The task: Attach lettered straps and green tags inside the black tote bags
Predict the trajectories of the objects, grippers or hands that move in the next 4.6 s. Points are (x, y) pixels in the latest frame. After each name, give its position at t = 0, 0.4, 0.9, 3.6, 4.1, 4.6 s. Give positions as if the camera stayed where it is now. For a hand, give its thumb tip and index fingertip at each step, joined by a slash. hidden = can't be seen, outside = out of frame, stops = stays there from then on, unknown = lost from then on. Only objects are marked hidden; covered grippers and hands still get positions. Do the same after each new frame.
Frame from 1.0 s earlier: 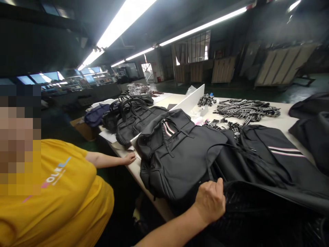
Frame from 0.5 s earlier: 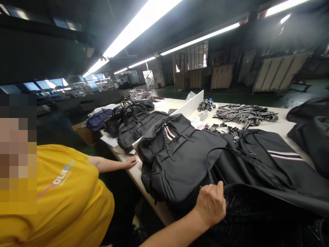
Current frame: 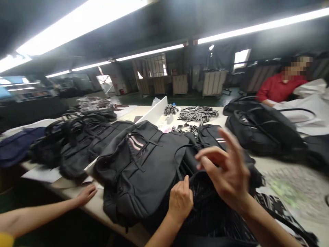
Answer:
black tote bag with patterned lining: (216, 199) (219, 190) (214, 192) (218, 193) stops
left hand: (185, 189)/(187, 175) (183, 188)/(187, 176) (187, 190)/(188, 176) (186, 190)/(188, 176) (171, 182)/(169, 169) unknown

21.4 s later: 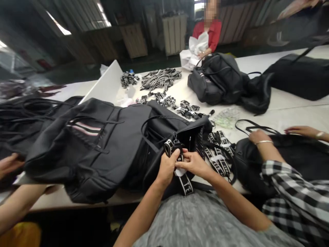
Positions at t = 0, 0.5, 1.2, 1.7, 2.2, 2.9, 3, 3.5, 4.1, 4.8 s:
black tote bag with patterned lining: (167, 144) (167, 144) (167, 144) (167, 144) (167, 144) (167, 144) (167, 144) (167, 144) (167, 144) (174, 147)
folded black strap with white lettering: (178, 167) (170, 163) (170, 161) (174, 156) (174, 153) (176, 159) (176, 159) (176, 160) (175, 164) (174, 168)
left hand: (181, 148)/(185, 148) (180, 150)/(176, 140) (182, 157)/(179, 152) (176, 150)/(172, 145) (173, 150)/(169, 144) (182, 157)/(180, 152) (183, 158)/(180, 153) (187, 163)/(186, 158) (187, 167)/(188, 164) (185, 163)/(184, 161)
right hand: (176, 163)/(184, 165) (192, 150)/(188, 146) (190, 149)/(186, 150) (193, 155)/(191, 159) (199, 151)/(197, 145) (193, 157)/(188, 158) (193, 157)/(188, 157) (192, 157)/(186, 149) (189, 158)/(187, 162) (186, 156)/(185, 160)

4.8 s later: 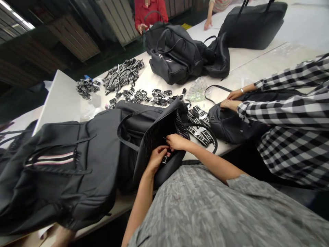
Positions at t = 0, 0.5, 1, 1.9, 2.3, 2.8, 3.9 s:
folded black strap with white lettering: (166, 157) (169, 162) (170, 161) (170, 151) (167, 146) (163, 145) (163, 145)
left hand: (168, 149)/(168, 148) (167, 156)/(167, 160) (171, 160)/(171, 167) (160, 152)/(166, 151) (163, 144)/(164, 141) (151, 126)/(151, 121) (158, 124)/(156, 121)
right hand: (167, 142)/(168, 146) (172, 154)/(171, 154) (173, 158)/(171, 158) (166, 148)/(167, 151) (164, 141)/(164, 142) (166, 133)/(164, 135) (162, 126)/(162, 130)

